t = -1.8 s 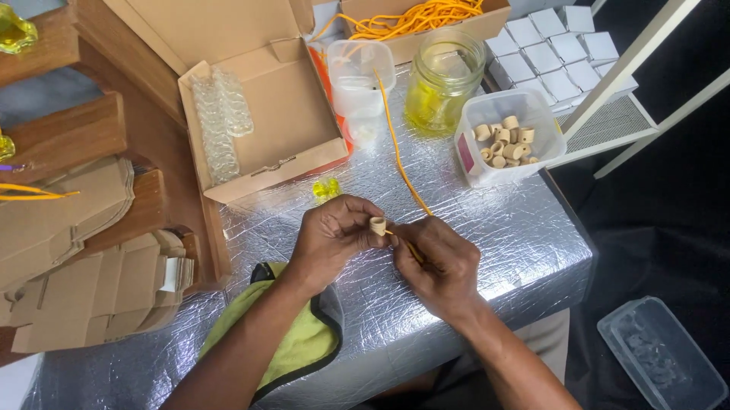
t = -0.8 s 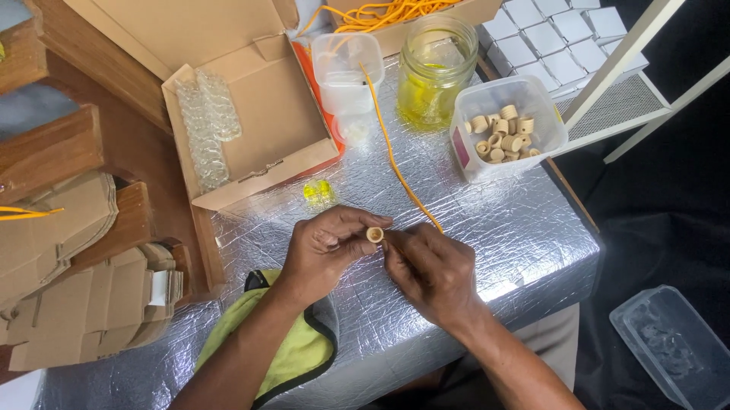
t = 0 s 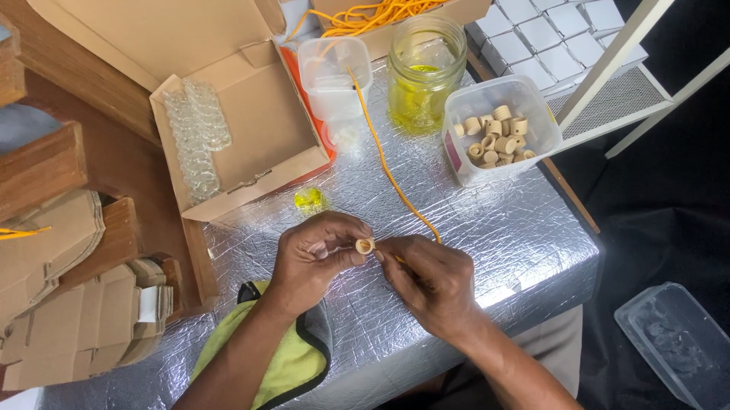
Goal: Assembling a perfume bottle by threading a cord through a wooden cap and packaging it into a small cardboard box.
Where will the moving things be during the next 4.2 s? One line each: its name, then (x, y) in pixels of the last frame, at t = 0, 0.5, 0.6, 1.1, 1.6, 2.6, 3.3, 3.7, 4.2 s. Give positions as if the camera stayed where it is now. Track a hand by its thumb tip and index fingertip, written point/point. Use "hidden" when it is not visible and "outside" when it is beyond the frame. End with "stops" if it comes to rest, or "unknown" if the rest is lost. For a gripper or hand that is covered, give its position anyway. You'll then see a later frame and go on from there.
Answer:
orange cord: (420, 216) (418, 221) (418, 222) (404, 217) (397, 221) (365, 252) (335, 279) (402, 271) (377, 302)
wooden bottle cap: (365, 245) (365, 249) (364, 248) (375, 246) (371, 247) (415, 260) (375, 294) (369, 254) (361, 262)
left hand: (369, 251)/(365, 236) (370, 261)/(367, 240) (370, 260)/(366, 240) (366, 248)/(369, 237) (356, 245)/(364, 245) (263, 207)/(272, 203) (247, 200)/(252, 203) (323, 215)/(327, 209) (341, 227)/(352, 215)
right hand: (380, 249)/(373, 253) (376, 261)/(381, 257) (375, 263)/(373, 251) (374, 251)/(368, 235) (372, 257)/(366, 237) (410, 265)/(408, 256) (367, 303)/(373, 292) (458, 224)/(437, 211) (402, 267)/(397, 270)

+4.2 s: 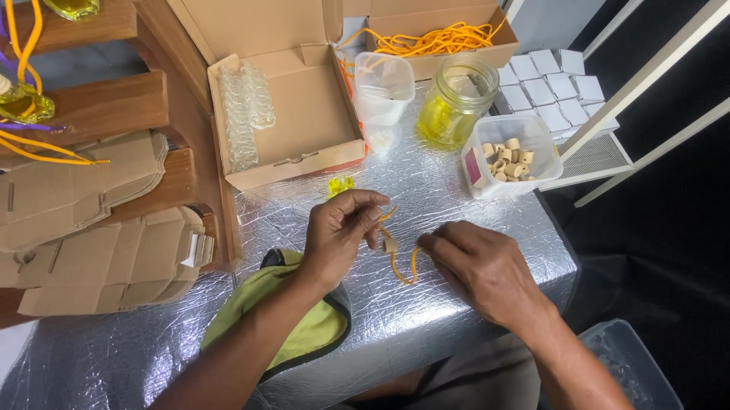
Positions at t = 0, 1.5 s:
orange cord: (403, 278) (386, 238)
right hand: (432, 249)/(426, 251) (404, 221)/(397, 213)

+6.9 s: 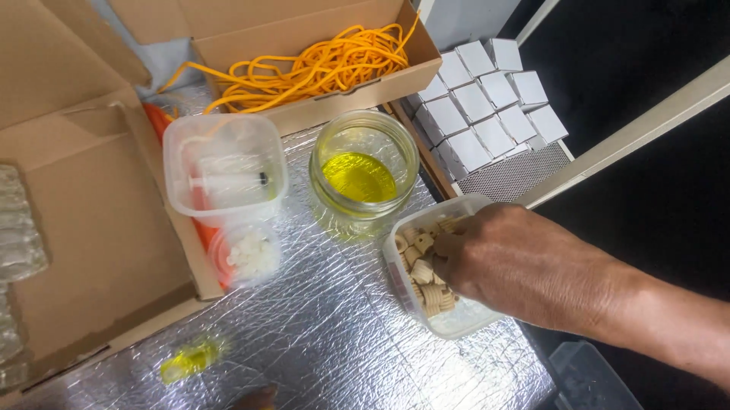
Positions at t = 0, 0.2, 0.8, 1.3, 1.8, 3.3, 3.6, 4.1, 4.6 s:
small wooden bead: hidden hidden hidden hidden hidden (356, 397) outside outside outside
right hand: (470, 284)/(447, 267) (460, 274)/(441, 270) (463, 283)/(432, 260) (452, 275)/(448, 257) (456, 279)/(455, 257) outside/(352, 396) outside outside outside

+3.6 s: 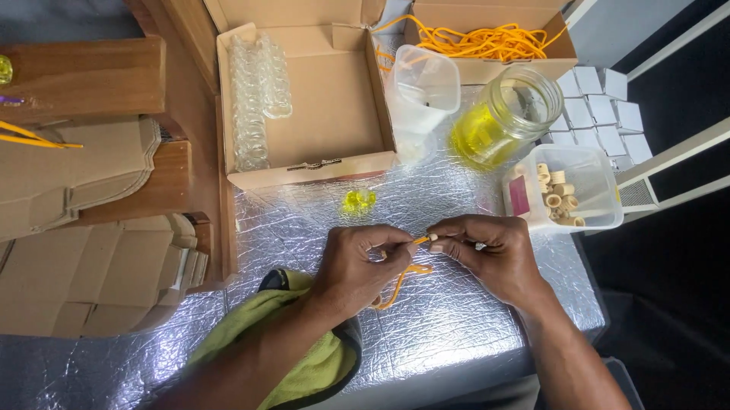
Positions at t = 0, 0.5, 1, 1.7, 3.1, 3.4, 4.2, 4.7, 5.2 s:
orange cord: (405, 270) (403, 273) (407, 271) (413, 269) (406, 275) (408, 280) (518, 270) (458, 276) (440, 245)
small wooden bead: (432, 237) (429, 239) (428, 241) (423, 242) (422, 250) (424, 254) (429, 266) (425, 259) (425, 245)
left hand: (411, 248)/(418, 243) (411, 252)/(415, 247) (410, 250)/(417, 247) (410, 252)/(414, 249) (416, 254)/(423, 252) (426, 257)/(428, 250) (431, 273)/(437, 261) (424, 263)/(429, 243) (420, 258)/(425, 240)
right hand: (432, 241)/(428, 233) (427, 243)/(423, 236) (428, 241)/(422, 241) (424, 239)/(416, 242) (422, 251)/(419, 249) (423, 244)/(423, 251) outside/(707, 227) (484, 239)/(467, 211) (432, 247)/(423, 242)

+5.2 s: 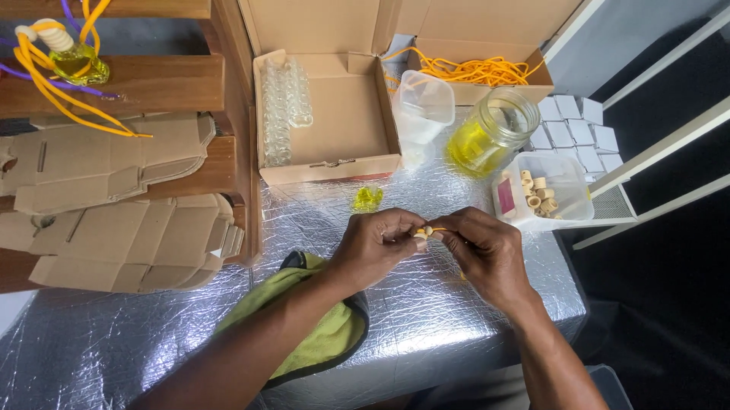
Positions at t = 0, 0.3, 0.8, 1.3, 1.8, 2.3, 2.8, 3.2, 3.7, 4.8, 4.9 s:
orange cord: (440, 230) (432, 234) (423, 234) (426, 230) (429, 227) (417, 190) (399, 177) (404, 185) (409, 194) (412, 213) (413, 213)
wooden bottle cap: (420, 236) (419, 237) (413, 233) (405, 219) (396, 205) (387, 190) (378, 182) (381, 188) (390, 191) hidden hidden
small wooden bead: (428, 230) (423, 233) hidden hidden hidden (398, 187) hidden hidden hidden hidden hidden
small glass bottle of yellow perfume: (367, 199) (367, 199) (367, 199) (367, 199) (367, 199) (376, 198) (369, 196) (366, 199) (370, 204) (383, 205) (385, 207)
left hand: (423, 243)/(427, 228) (423, 243)/(421, 233) (427, 241)/(423, 221) (426, 241)/(425, 233) (417, 228)/(421, 216) (373, 181)/(366, 174) (370, 202)/(372, 183) (372, 201)/(376, 184) (379, 208)/(380, 192) (381, 203)/(386, 199) (379, 210)/(383, 206)
right hand: (434, 229)/(426, 226) (428, 230)/(421, 229) (426, 230)/(419, 231) (431, 238)/(418, 233) (419, 237)/(414, 206) (399, 197)/(390, 178) (386, 185)/(369, 174) (388, 189)/(372, 185) (390, 194)/(396, 188) (393, 193)/(380, 188) (394, 192)/(381, 188)

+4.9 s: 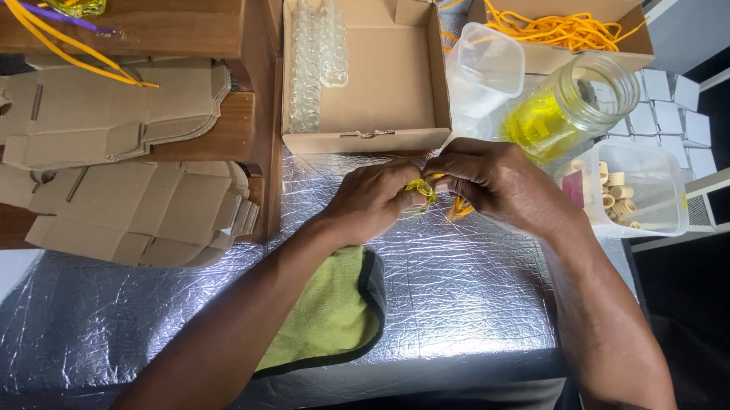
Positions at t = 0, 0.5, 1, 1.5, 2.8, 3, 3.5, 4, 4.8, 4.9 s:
orange cord: (457, 206) (459, 208) (460, 207) (462, 215) (460, 199) (452, 211) (450, 202) (459, 143) hidden hidden
wooden bottle cap: hidden (433, 192) (433, 191) hidden (433, 174) (433, 174) (432, 174) (419, 155) hidden hidden
small glass bottle of yellow perfume: (420, 190) (418, 204) (420, 203) (420, 192) (416, 180) (415, 182) (415, 181) (403, 162) (411, 181) (412, 183)
left hand: (415, 195)/(419, 191) (425, 198)/(432, 199) (425, 201)/(421, 206) (422, 197)/(423, 184) (418, 187)/(422, 175) (418, 190)/(422, 177) (418, 188)/(422, 176) (406, 162)/(410, 152) (411, 191)/(421, 181) (414, 196)/(421, 184)
right hand: (437, 178)/(421, 171) (440, 190)/(415, 179) (442, 190)/(417, 180) (435, 184)/(445, 180) (440, 190)/(436, 169) (435, 182)/(454, 181) (439, 177)/(437, 166) (492, 145)/(472, 129) (431, 185)/(435, 183) (433, 188)/(437, 186)

